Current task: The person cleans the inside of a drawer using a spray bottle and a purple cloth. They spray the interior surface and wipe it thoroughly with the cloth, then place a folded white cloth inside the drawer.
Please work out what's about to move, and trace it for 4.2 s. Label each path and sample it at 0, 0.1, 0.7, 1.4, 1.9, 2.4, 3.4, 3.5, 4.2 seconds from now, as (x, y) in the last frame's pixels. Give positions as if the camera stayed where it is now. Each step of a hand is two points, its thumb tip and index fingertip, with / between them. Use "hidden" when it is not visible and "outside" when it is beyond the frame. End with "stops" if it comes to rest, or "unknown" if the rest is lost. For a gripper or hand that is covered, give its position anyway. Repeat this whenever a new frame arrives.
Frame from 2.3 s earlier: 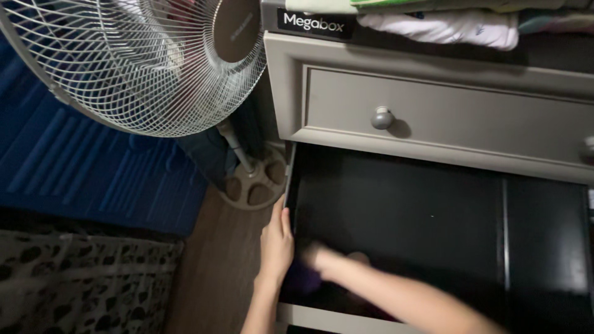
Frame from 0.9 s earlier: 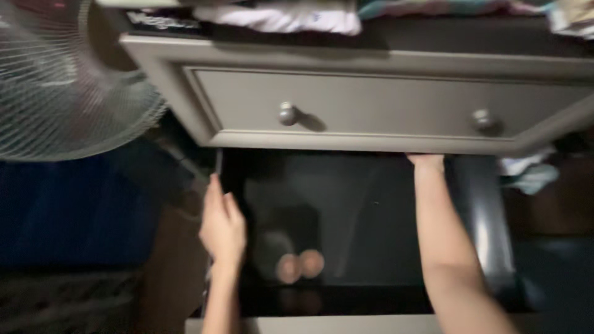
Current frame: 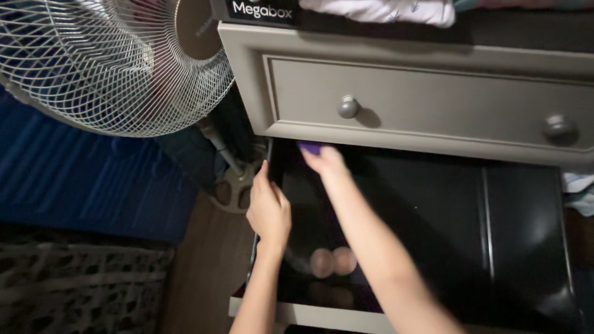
purple cloth: (311, 148) (345, 153) hidden hidden hidden (307, 171) (294, 277) (325, 281) (298, 283)
left hand: (272, 183)/(264, 163) (273, 180)/(264, 162) (275, 174)/(268, 155) (274, 172)/(268, 152) (269, 171)/(265, 151) (263, 191)/(262, 177) (273, 198)/(275, 201) (274, 198)/(276, 201) (269, 217)/(266, 222)
right hand: (321, 132)/(317, 127) (357, 139)/(351, 133) (464, 114)/(448, 105) (298, 130)/(289, 133) (281, 203)/(273, 201) (308, 162)/(305, 160) (303, 285)/(301, 275) (334, 289)/(330, 281) (310, 287)/(310, 289)

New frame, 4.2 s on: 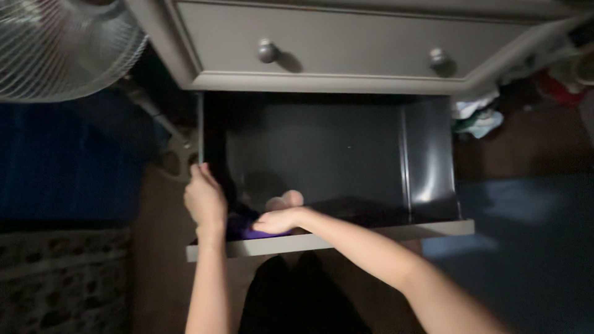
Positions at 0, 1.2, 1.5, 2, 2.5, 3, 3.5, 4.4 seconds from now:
purple cloth: (249, 229) (393, 119) (394, 157) (393, 174) (413, 198) (376, 159) (335, 156) (316, 111)
left hand: (205, 163)/(204, 170) (198, 158)/(197, 163) (197, 156)/(194, 161) (202, 158)/(199, 161) (200, 157)/(197, 163) (222, 156)/(206, 141) (216, 167)/(208, 134) (214, 173)/(209, 132)
right hand: (259, 230)/(261, 233) (399, 126)/(399, 115) (401, 168)/(401, 160) (406, 170)/(407, 167) (426, 208)/(426, 205) (387, 152)/(386, 148) (346, 174)/(331, 163) (317, 125)/(316, 110)

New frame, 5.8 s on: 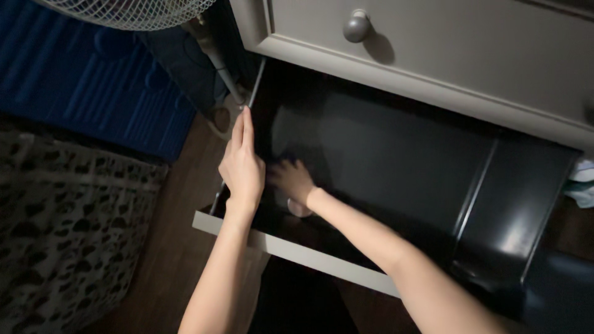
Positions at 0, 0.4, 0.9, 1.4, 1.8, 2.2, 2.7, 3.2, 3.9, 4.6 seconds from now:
purple cloth: (281, 170) (312, 202) (410, 185) (396, 223) (392, 218) (395, 232) (400, 233) (402, 228) stops
pair of round pink pads: (299, 208) (299, 208) (299, 208) (299, 208) (299, 208) (299, 208) (367, 231) (369, 235) (417, 229) (417, 244)
left hand: (244, 154)/(243, 108) (243, 155)/(243, 110) (246, 156)/(247, 111) (246, 156)/(246, 112) (273, 164)/(275, 129) (338, 206)/(339, 204) (359, 214)/(359, 197) (355, 215)/(351, 215) (365, 190)/(367, 188) (380, 209)/(375, 191)
right hand: (280, 185)/(270, 178) (327, 216)/(310, 211) (420, 190)/(414, 176) (392, 226)/(399, 203) (389, 220)/(393, 205) (394, 226)/(395, 215) (394, 231)/(394, 217) (371, 225)/(371, 218) (407, 214)/(404, 211) (399, 209)/(401, 204)

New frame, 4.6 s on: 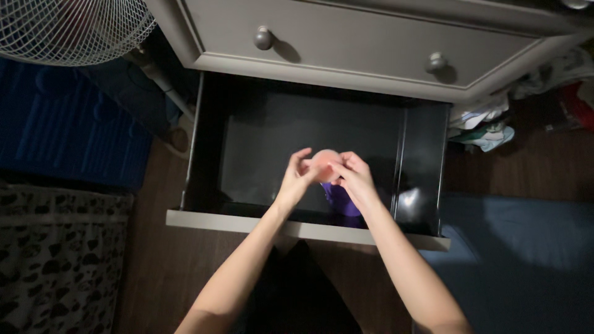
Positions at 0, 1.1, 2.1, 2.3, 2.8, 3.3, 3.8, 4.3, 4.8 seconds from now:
purple cloth: (342, 200) (284, 186) (234, 175) (263, 181) (351, 168) (342, 188) (389, 200) (372, 186) (366, 198)
pair of round pink pads: (325, 165) (286, 171) (283, 168) (284, 170) (288, 168) (296, 174) (293, 173) (295, 171) (299, 172)
left hand: (318, 166)/(313, 153) (283, 186)/(281, 179) (288, 181)/(287, 173) (288, 184)/(287, 175) (287, 181)/(285, 174) (289, 187)/(289, 177) (290, 182)/(288, 175) (292, 182)/(289, 174) (295, 185)/(295, 173)
right hand: (333, 163)/(334, 159) (302, 202)/(289, 199) (257, 192)/(241, 188) (287, 200)/(272, 191) (352, 159)/(345, 160) (357, 197)/(349, 201) (378, 191)/(381, 189) (371, 208)/(365, 187) (359, 202)/(368, 185)

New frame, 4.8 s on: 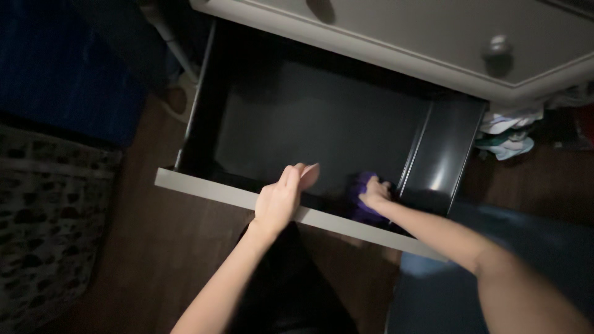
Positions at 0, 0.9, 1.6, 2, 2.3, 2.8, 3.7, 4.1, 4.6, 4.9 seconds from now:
purple cloth: (368, 193) (383, 195) (281, 166) (236, 168) (224, 164) (237, 170) (423, 141) (421, 168) (406, 207) (390, 210)
pair of round pink pads: (308, 175) (302, 176) (300, 174) stops
left hand: (298, 181)/(301, 167) (297, 178)/(294, 169) (294, 176)/(294, 165) stops
right hand: (360, 196)/(373, 179) (375, 194)/(382, 187) (276, 178)/(278, 175) (261, 177)/(246, 174) (221, 161)/(217, 158) (263, 185)/(250, 178) (424, 152)/(425, 141) (410, 185)/(409, 176) (381, 214)/(384, 206) (368, 204)/(376, 203)

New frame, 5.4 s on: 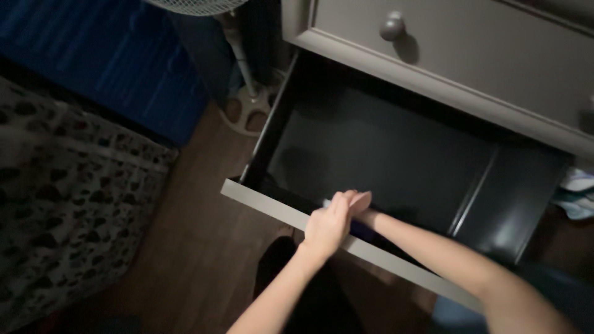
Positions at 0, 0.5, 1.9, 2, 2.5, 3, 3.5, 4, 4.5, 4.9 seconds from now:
purple cloth: (358, 228) (278, 188) (464, 259) (463, 253) (451, 234) (454, 233) (393, 238) (234, 173) (267, 53) (316, 195)
pair of round pink pads: (359, 201) (341, 194) (339, 199) (340, 197) (412, 232) (449, 260) (255, 168) (195, 153) (214, 152) (264, 169)
left hand: (349, 207)/(353, 192) (338, 195)/(337, 183) (333, 199)/(331, 190) (335, 197)/(334, 191) (410, 227)/(415, 224) (440, 251)/(446, 238) (248, 166)/(240, 157) (189, 155)/(202, 145) (206, 153)/(204, 145) (260, 171)/(258, 170)
right hand: (340, 207)/(339, 210) (260, 173)/(258, 170) (449, 247)/(448, 253) (449, 235)/(441, 243) (445, 203)/(427, 207) (449, 230)/(446, 221) (381, 239)/(390, 228) (231, 180)/(220, 167) (261, 68)/(262, 55) (314, 198)/(312, 181)

